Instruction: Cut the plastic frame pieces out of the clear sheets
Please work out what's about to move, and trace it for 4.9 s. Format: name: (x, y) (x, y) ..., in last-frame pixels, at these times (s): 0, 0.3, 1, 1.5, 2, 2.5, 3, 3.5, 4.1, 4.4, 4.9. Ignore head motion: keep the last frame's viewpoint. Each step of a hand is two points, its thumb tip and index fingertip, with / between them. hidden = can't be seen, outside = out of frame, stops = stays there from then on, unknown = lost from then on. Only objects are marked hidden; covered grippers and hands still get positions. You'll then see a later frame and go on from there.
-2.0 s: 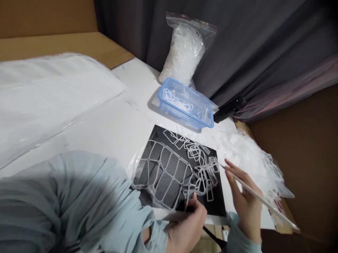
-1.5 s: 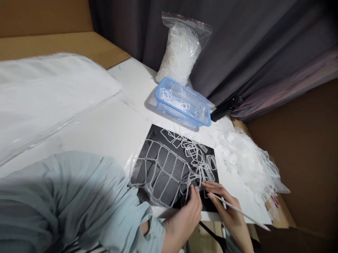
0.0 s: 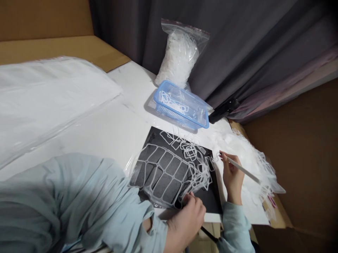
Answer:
white craft knife: (240, 168) (240, 177) (231, 199) (228, 209) (236, 165) (242, 156) (223, 155) (224, 153) stops
clear plastic lattice sheet: (160, 176) (159, 175) (160, 175) (160, 175) (161, 175) (159, 172) (175, 189) (236, 146) (270, 109) (307, 84) (292, 119)
left hand: (198, 222)/(201, 206) (205, 226)/(205, 212) (196, 218)/(198, 202) (197, 220)/(198, 202) (197, 219)/(197, 204) (194, 217)/(197, 206) (220, 177)/(230, 175) (302, 128)/(284, 119) outside unknown
right hand: (225, 155)/(221, 154) (221, 164)/(218, 162) (207, 192)/(202, 190) (205, 191)/(199, 189) (218, 153)/(215, 150) (226, 147)/(221, 148) (211, 153)/(209, 156) (212, 148)/(208, 150) stops

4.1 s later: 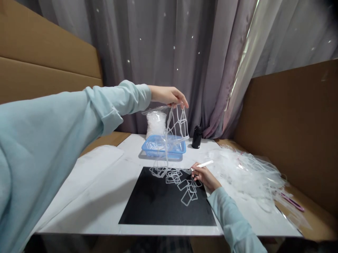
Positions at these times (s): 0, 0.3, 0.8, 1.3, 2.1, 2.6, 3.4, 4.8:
white craft knife: (202, 165) (202, 165) (203, 165) (204, 165) (208, 162) (205, 167) (202, 171) (217, 166)
clear plastic lattice sheet: (175, 130) (179, 118) (188, 129) (237, 121) hidden hidden hidden hidden
large bunch of white plastic frames: (177, 179) (177, 179) (177, 179) (177, 179) (180, 182) (181, 182) (177, 180) (183, 186)
left hand: (181, 102)/(184, 107) (183, 95)/(186, 94) (197, 105)/(198, 107) (260, 78)/(257, 84) (171, 174)/(171, 169) (176, 176)/(177, 171) (167, 176)/(163, 176) (189, 202)/(190, 191)
right hand: (191, 165)/(191, 169) (191, 165)/(191, 168) (192, 165)/(191, 167) (194, 163)/(192, 165) (206, 155)/(201, 158) (205, 156)/(200, 158) (196, 167)/(190, 163) (216, 155)/(215, 157)

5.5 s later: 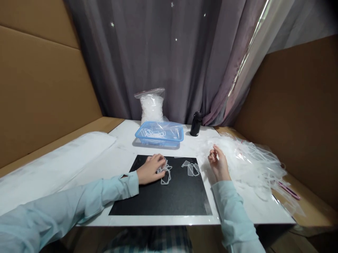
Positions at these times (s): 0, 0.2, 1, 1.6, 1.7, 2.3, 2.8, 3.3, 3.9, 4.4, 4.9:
large bunch of white plastic frames: (164, 171) (161, 178) (164, 116) (158, 131) stops
small bunch of white plastic frames: (193, 169) (193, 169) (193, 169) (193, 169) (193, 169) (193, 169) (193, 169) (192, 171) (192, 171) (184, 166) (180, 164)
left hand: (164, 172)/(162, 170) (157, 177)/(160, 174) (167, 120)/(166, 118) (159, 119)/(158, 117) (158, 121)/(157, 119) (155, 142)/(154, 141) (168, 161)/(167, 159) (194, 174)/(193, 173) (191, 174)/(191, 173) (189, 165)/(190, 163) (189, 161)/(188, 160)

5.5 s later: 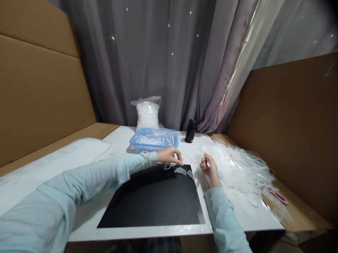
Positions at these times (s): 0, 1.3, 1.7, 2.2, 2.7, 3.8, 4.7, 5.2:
white craft knife: (207, 162) (207, 162) (207, 163) (207, 163) (208, 164) hidden (155, 196) (155, 196)
small bunch of white plastic frames: (170, 166) (168, 164) (171, 165) (169, 138) (165, 136) hidden hidden hidden
clear plastic offcut pieces: (181, 171) (181, 171) (181, 171) (181, 171) (181, 171) (181, 171) (177, 169) (196, 174)
left hand: (184, 164)/(180, 163) (182, 159)/(178, 159) (182, 160)/(179, 160) (174, 135)/(172, 135) (166, 153)/(166, 150) (164, 175)/(163, 178) (162, 166)/(159, 174) (162, 166)/(158, 175)

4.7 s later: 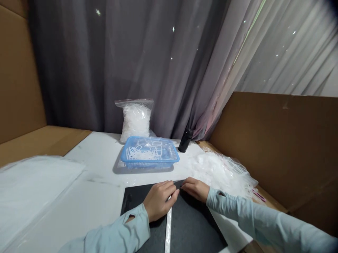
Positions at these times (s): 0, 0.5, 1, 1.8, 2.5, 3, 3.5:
clear plastic offcut pieces: (182, 186) (200, 187) hidden hidden hidden hidden hidden
right hand: (185, 190)/(179, 191) (193, 195)/(193, 191) (205, 156)/(205, 154) (180, 173)/(181, 170) (211, 156)/(211, 154) (189, 174)/(187, 169) (206, 159)/(205, 157)

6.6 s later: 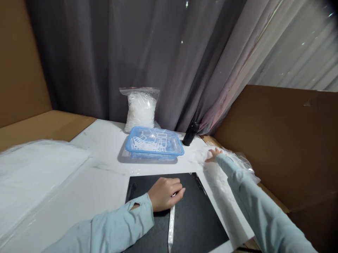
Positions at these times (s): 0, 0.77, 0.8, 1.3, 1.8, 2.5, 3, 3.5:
right hand: (204, 156)/(205, 150) (183, 163)/(183, 161) (183, 163)/(183, 161) (184, 157)/(184, 154) (188, 152)/(189, 149) unknown

